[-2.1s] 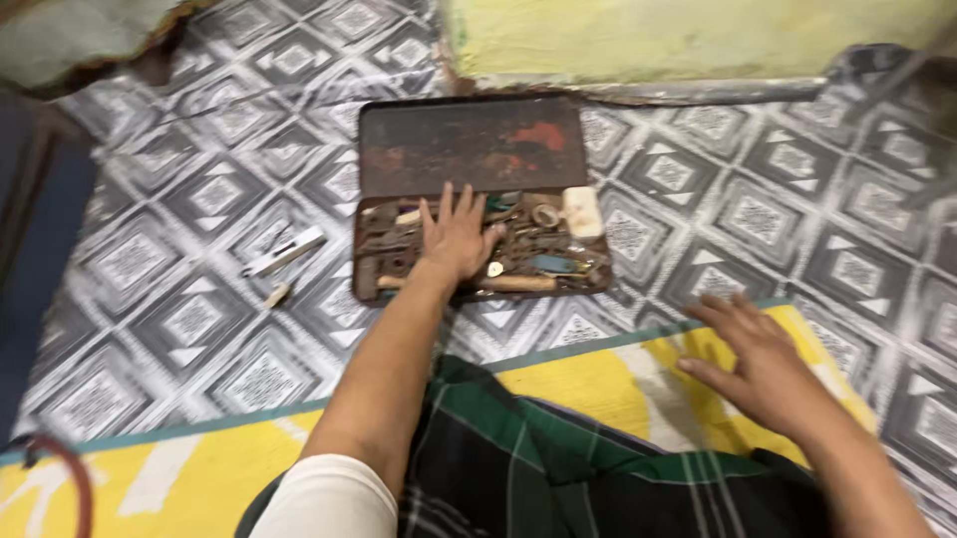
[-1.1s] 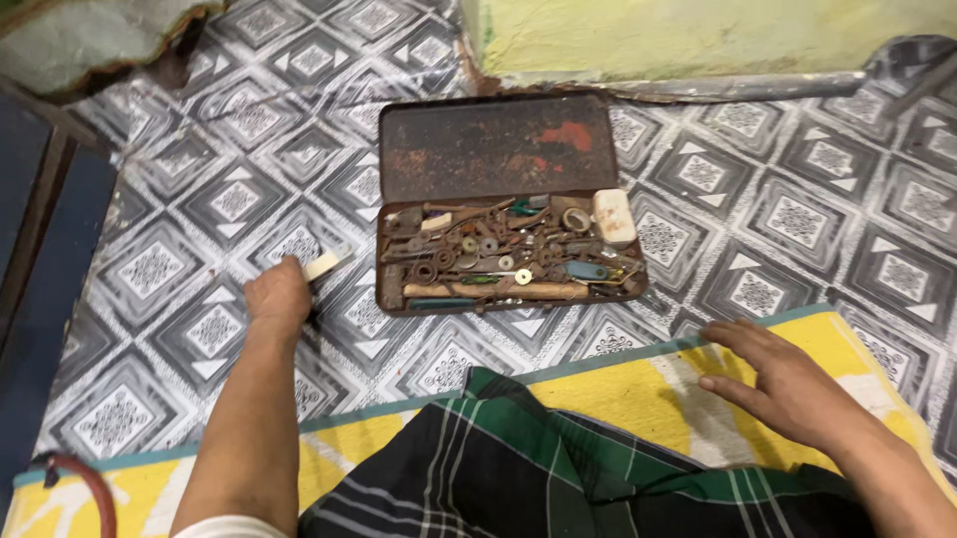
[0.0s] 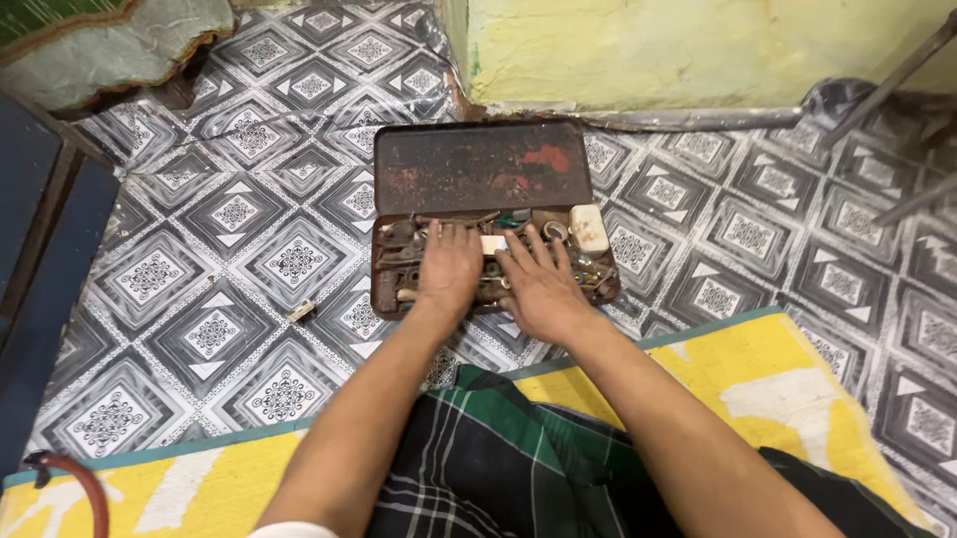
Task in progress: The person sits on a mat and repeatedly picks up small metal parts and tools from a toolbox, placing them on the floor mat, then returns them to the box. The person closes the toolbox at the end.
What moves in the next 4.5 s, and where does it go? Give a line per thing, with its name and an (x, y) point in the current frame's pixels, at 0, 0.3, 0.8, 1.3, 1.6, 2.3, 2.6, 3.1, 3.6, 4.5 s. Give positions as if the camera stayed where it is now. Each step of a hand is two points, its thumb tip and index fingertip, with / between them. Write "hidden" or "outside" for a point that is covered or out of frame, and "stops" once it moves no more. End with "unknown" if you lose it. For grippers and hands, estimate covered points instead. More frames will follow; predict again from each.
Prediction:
long white and grey rectangular piece: (487, 245) (498, 238) (501, 240) (501, 240) (505, 239) (513, 235) (486, 223) (484, 232) stops
small white and metal fitting: (302, 312) (302, 312) (333, 299) (401, 266) (462, 251) (576, 222) (578, 226) (592, 225) stops
left hand: (468, 250)/(468, 234) (463, 224)/(458, 199) (326, 316)/(324, 314) (387, 280)/(391, 275) (501, 238)/(509, 233) (490, 245)/(500, 238) (465, 230)/(480, 201) (476, 278)/(456, 248) (451, 315)/(431, 299) (457, 319)/(434, 306)
right hand: (503, 301)/(501, 249) (535, 288)/(535, 241) (499, 303)/(492, 254) (462, 297)/(455, 245) (524, 240)/(518, 218) (585, 234)/(584, 213) (583, 237)/(584, 203) (792, 327)/(818, 267) (853, 374)/(881, 323) (825, 393)/(836, 343)

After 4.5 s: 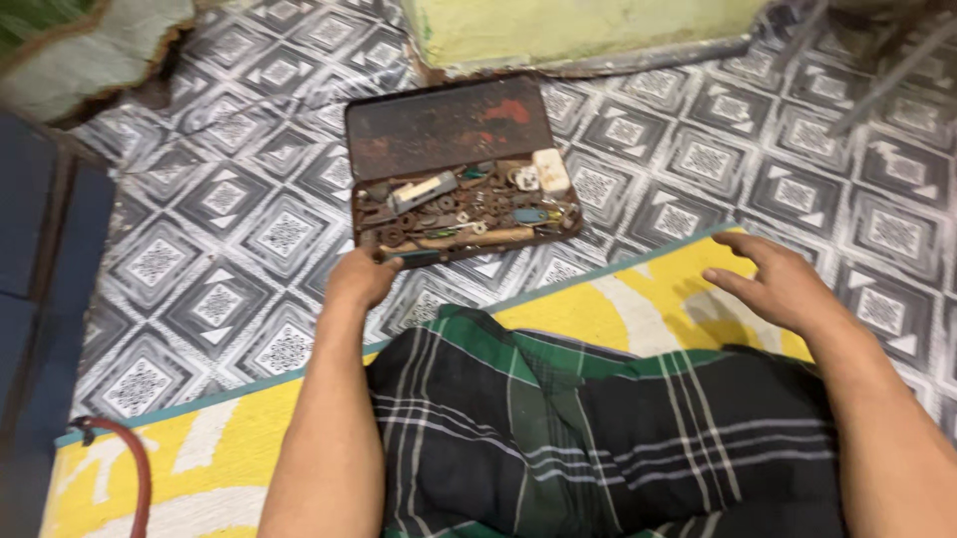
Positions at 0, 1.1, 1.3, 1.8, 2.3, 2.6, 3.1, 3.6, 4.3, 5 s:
rusty metal toolbox with hinged lid: (459, 172) (459, 172) (459, 172) (459, 172) (459, 172) (458, 176) (448, 177) (441, 189) (449, 190) (476, 193)
long white and grey rectangular piece: (423, 191) (389, 167) (386, 172) (387, 180) (377, 190) (377, 190) (377, 190) hidden hidden hidden
left hand: (400, 262)/(380, 255) (375, 178)/(381, 173) (374, 189)/(371, 182) (369, 192)/(373, 189) (342, 154)/(327, 135) (356, 158)/(350, 151) (315, 169)/(329, 151) (324, 209)/(321, 214) (337, 194)/(335, 213) (418, 203)/(388, 165)
right hand: (708, 275)/(718, 235) (665, 268)/(676, 235) (663, 267)/(674, 234) (657, 268)/(667, 233) (651, 277)/(649, 230) (608, 227)/(611, 194) (604, 75)/(618, 65) (551, 192)/(565, 171) (555, 177)/(577, 165) (580, 221)/(601, 170)

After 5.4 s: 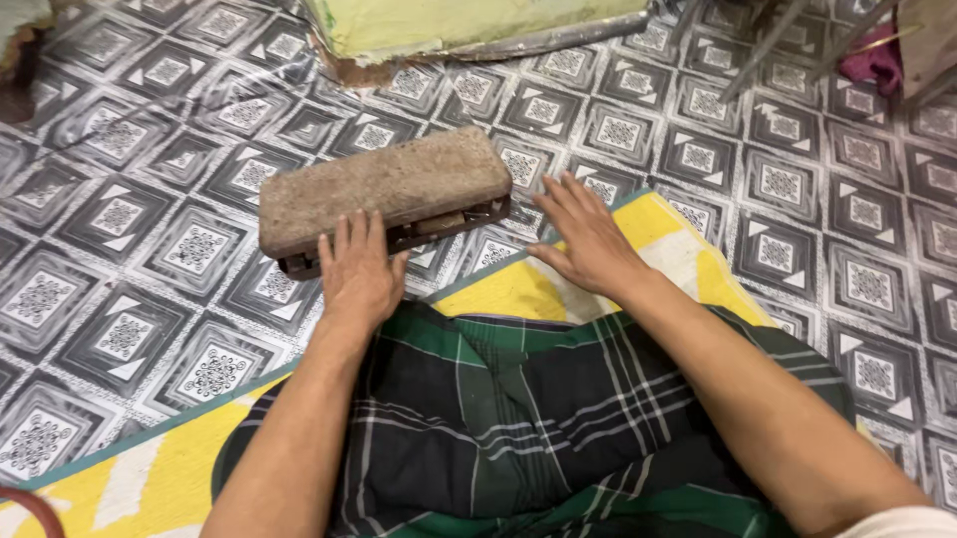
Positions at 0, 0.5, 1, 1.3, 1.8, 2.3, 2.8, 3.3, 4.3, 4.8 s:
left hand: (402, 256)/(371, 213) (397, 258)/(364, 216) (437, 290)/(422, 238) (439, 296)/(433, 249) (439, 300)/(434, 259) (428, 281)/(424, 246) (400, 273)/(388, 235) (410, 283)/(398, 251) (420, 286)/(394, 232) (424, 277)/(389, 229)
right hand: (535, 252)/(542, 197) (558, 246)/(578, 189) (547, 267)/(560, 209) (545, 276)/(555, 221) (537, 277)/(545, 224) (539, 280)/(546, 224) (536, 282)/(542, 226) (540, 287)/(545, 231) (526, 281)/(535, 222) (523, 281)/(530, 224)

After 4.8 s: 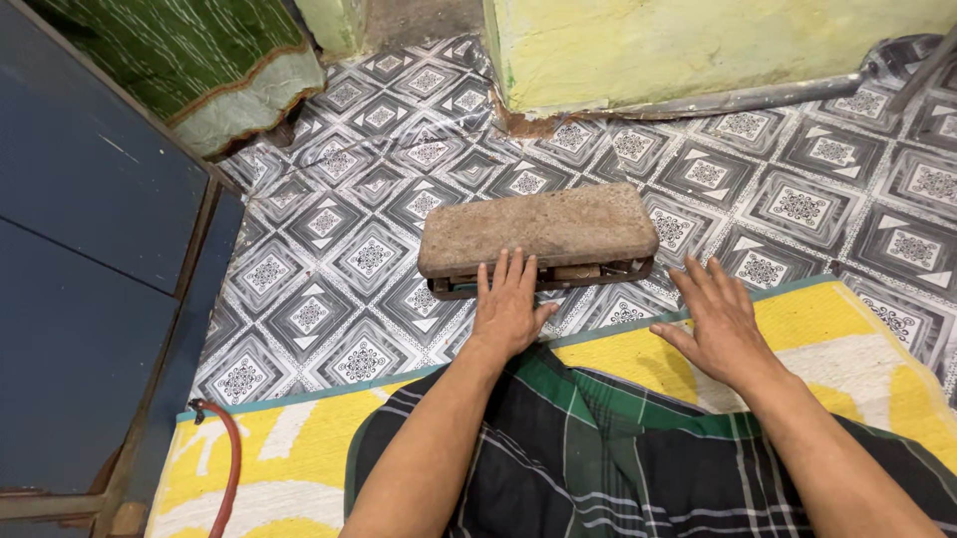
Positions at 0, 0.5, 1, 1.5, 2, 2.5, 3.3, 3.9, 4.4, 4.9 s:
left hand: (554, 304)/(530, 254) (553, 308)/(530, 256) (553, 316)/(533, 263) (543, 311)/(524, 255) (530, 306)/(508, 253) (527, 308)/(505, 252) (528, 316)/(512, 259) (529, 318)/(511, 261) (521, 327)/(506, 270) (526, 328)/(505, 272)

